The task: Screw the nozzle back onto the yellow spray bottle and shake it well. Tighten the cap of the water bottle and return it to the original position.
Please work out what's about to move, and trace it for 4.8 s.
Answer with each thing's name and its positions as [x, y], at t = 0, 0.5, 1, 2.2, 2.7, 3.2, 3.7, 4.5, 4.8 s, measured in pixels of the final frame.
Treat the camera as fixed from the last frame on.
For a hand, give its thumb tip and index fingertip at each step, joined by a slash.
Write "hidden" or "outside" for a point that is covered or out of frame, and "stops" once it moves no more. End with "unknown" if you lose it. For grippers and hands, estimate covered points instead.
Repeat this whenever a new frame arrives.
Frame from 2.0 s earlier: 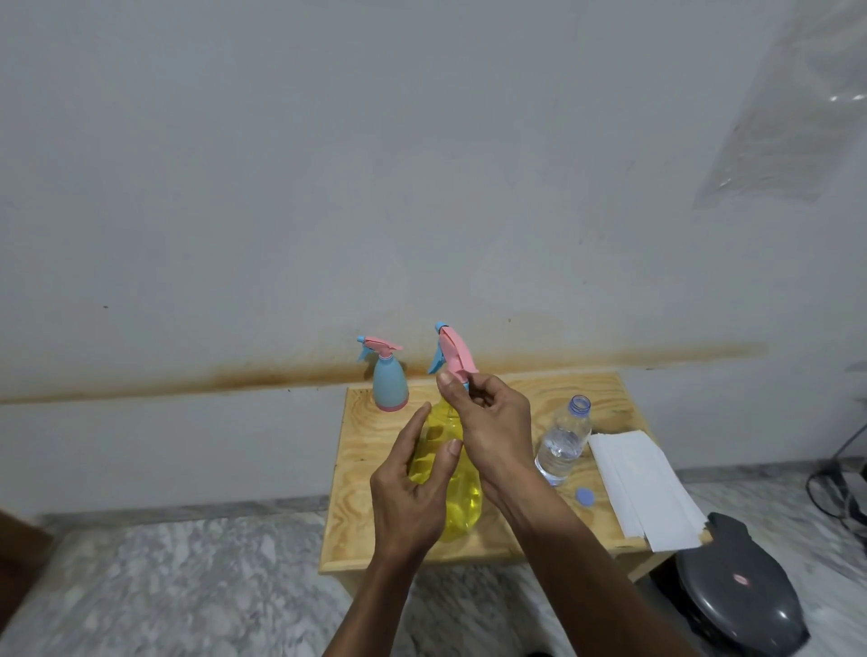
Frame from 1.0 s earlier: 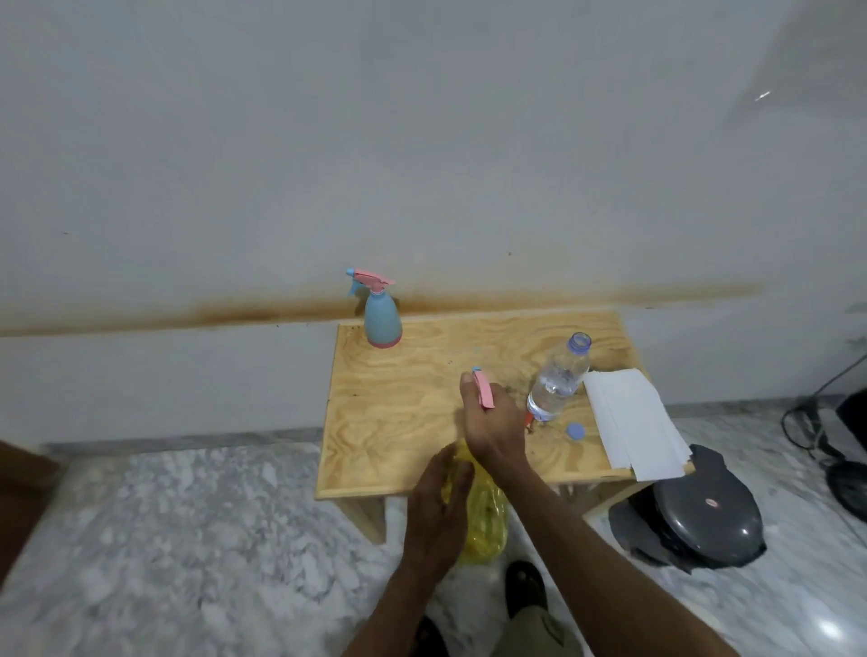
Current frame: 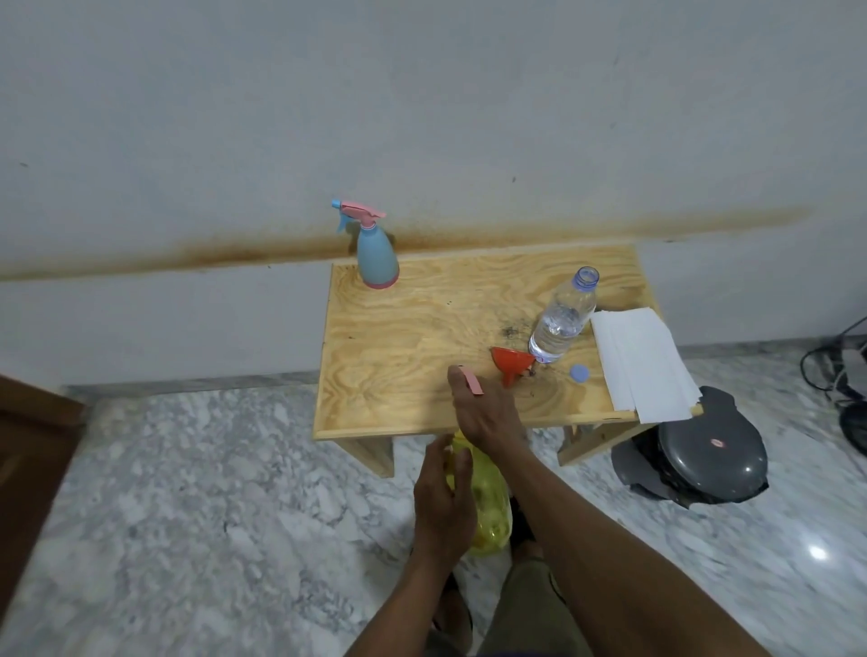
yellow spray bottle with pink nozzle: [481, 474] [455, 480] [495, 473] [458, 319] [442, 255] [440, 247] [447, 245] [453, 241] [453, 241]
left hand: [463, 449]/[467, 438] [431, 456]/[435, 443] [476, 444]/[481, 434] [476, 330]/[439, 302] [446, 251]/[437, 239] [448, 232]/[448, 223] [453, 252]/[433, 235] [557, 330]/[521, 303] [607, 314]/[561, 276]
right hand: [457, 363]/[457, 406] [419, 370]/[424, 413] [488, 364]/[484, 399] [439, 274]/[459, 268] [440, 224]/[449, 211] [445, 218]/[449, 203] [459, 229]/[471, 193] [607, 370]/[604, 362] [590, 370]/[589, 355]

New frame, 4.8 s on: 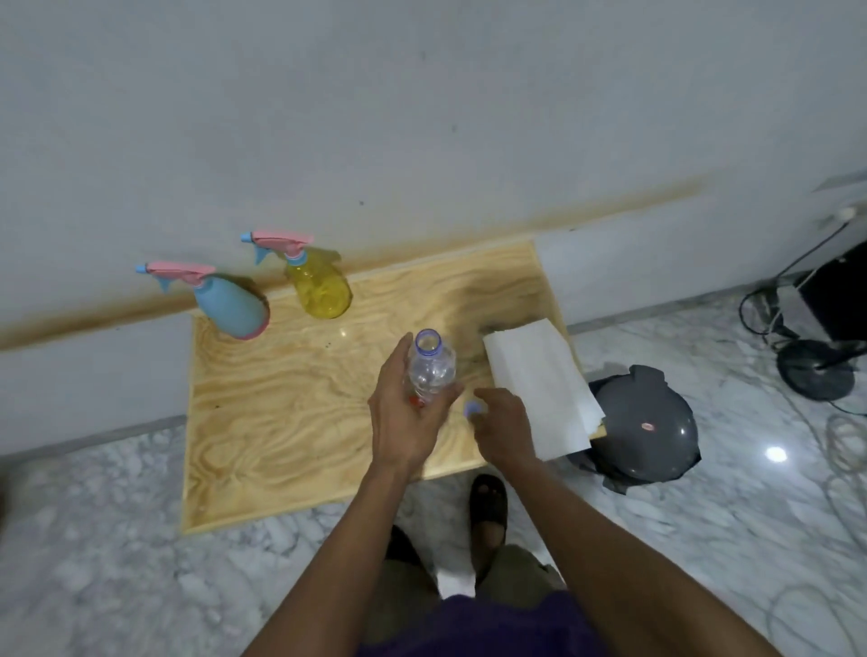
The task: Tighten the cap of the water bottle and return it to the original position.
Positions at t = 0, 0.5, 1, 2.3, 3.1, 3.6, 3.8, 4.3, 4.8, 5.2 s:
blue bottle cap: [473, 409] [469, 410] [448, 314] [427, 338] [431, 337] stops
left hand: [459, 381]/[409, 334] [445, 370]/[412, 337] [452, 366]/[407, 331] [449, 365]/[407, 330] [445, 368]/[415, 335] [443, 372]/[416, 336] [445, 371]/[411, 334] [451, 376]/[411, 338] [418, 431]/[372, 401] [436, 422]/[384, 394]
right hand: [477, 415]/[478, 393] [469, 412]/[469, 399] [444, 325]/[445, 296] [423, 349]/[412, 327] [417, 350]/[430, 336] [415, 353]/[426, 333] [421, 352]/[426, 327] [420, 359]/[427, 329] [421, 358]/[433, 329] [422, 357]/[436, 329]

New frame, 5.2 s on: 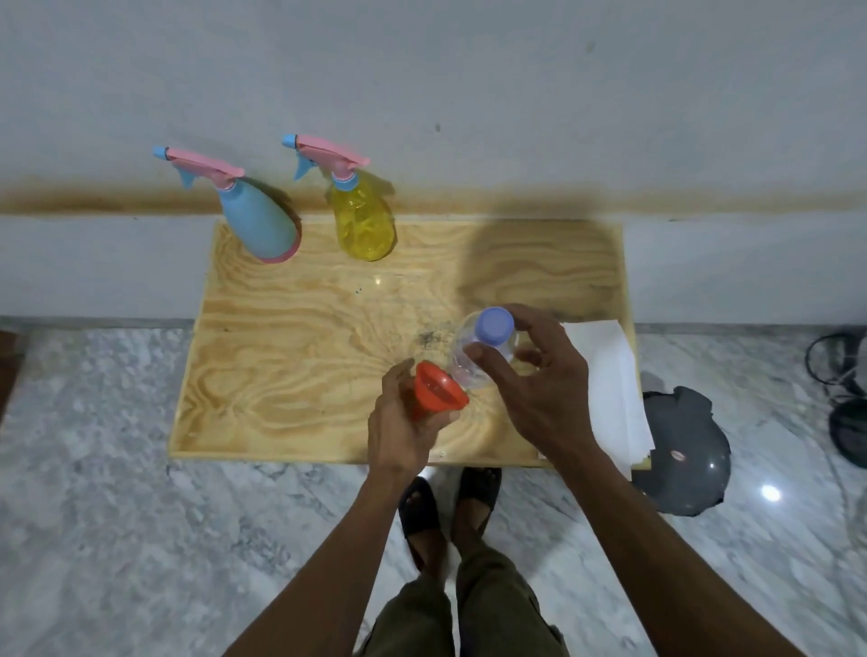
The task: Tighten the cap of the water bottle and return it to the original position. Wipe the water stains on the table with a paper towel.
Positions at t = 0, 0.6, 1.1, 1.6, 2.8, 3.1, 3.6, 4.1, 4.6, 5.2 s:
clear plastic water bottle: [482, 351] [485, 348] [486, 351] [520, 313] [587, 195] [588, 195] [589, 188] stops
blue bottle cap: [494, 325] [493, 323] [499, 326] [564, 271] [633, 124] stops
red plastic funnel: [438, 389] [427, 363] [406, 345] [393, 293] [497, 235] [493, 238] stops
white paper towel sheet: [607, 390] [607, 390] [607, 390] [607, 390] [607, 390] [607, 390] [607, 390] [607, 390] [594, 398] [591, 381]
left hand: [464, 415]/[412, 366] [456, 383]/[421, 349] [434, 366]/[397, 331] [416, 309]/[374, 256] [519, 244]/[495, 211] [523, 248]/[490, 213] [494, 330]/[468, 301] [502, 421]/[478, 387] [504, 428]/[478, 390] [514, 427]/[474, 386]
right hand: [475, 345]/[499, 313] [454, 356]/[496, 306] [461, 348]/[496, 315] [528, 288]/[559, 262] [610, 135]/[645, 112] [606, 138]/[644, 118] [609, 333]/[624, 322] [570, 401]/[571, 410] [634, 384]/[630, 392] [607, 393]/[610, 387]

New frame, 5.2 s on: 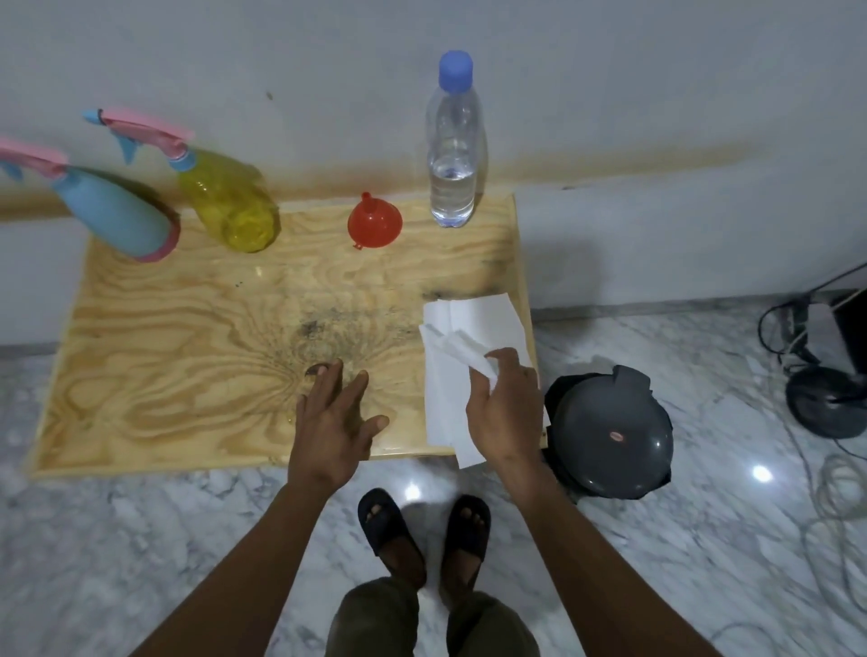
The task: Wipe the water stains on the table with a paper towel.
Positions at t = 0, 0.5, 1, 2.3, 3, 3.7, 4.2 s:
white paper towel sheet: [467, 355] [433, 373] [327, 310] [196, 289] [136, 340] [303, 324] [307, 356]
left hand: [386, 411]/[362, 373] [378, 413]/[359, 375] [117, 392]/[107, 370] [107, 397]/[98, 370] stops
right hand: [479, 366]/[485, 360] [431, 354]/[444, 338] [324, 307]/[338, 288] [179, 310]/[198, 273] [123, 366]/[132, 335] [291, 347]/[309, 319] [284, 382]/[311, 360]

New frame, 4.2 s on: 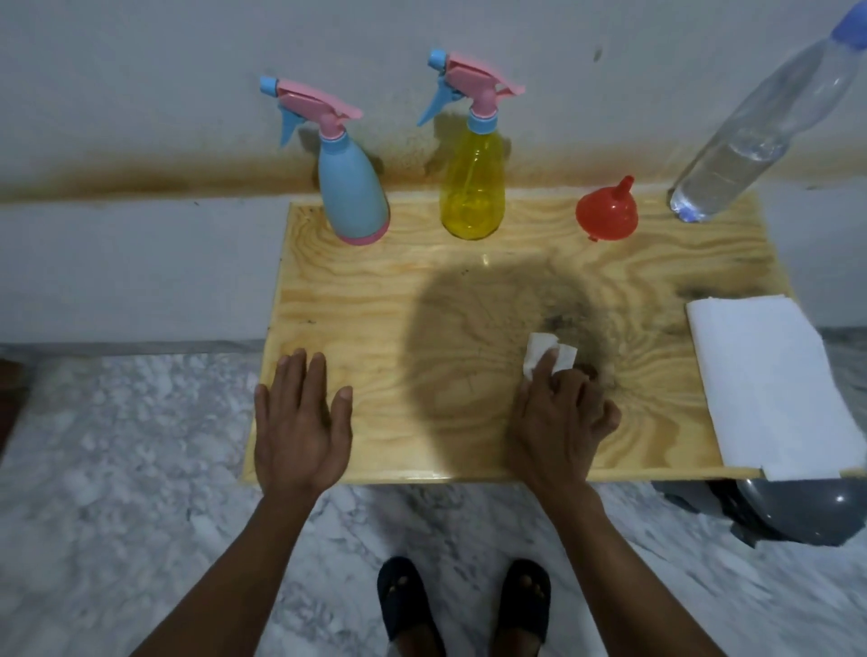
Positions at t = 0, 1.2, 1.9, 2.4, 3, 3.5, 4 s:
white paper towel sheet: [547, 356] [482, 399] [839, 539] outside outside outside outside
left hand: [341, 389]/[313, 359] [360, 427]/[331, 387] [633, 518]/[583, 456] outside outside outside outside
right hand: [538, 383]/[564, 360] [484, 440]/[487, 406] [833, 572]/[799, 541] outside outside outside outside

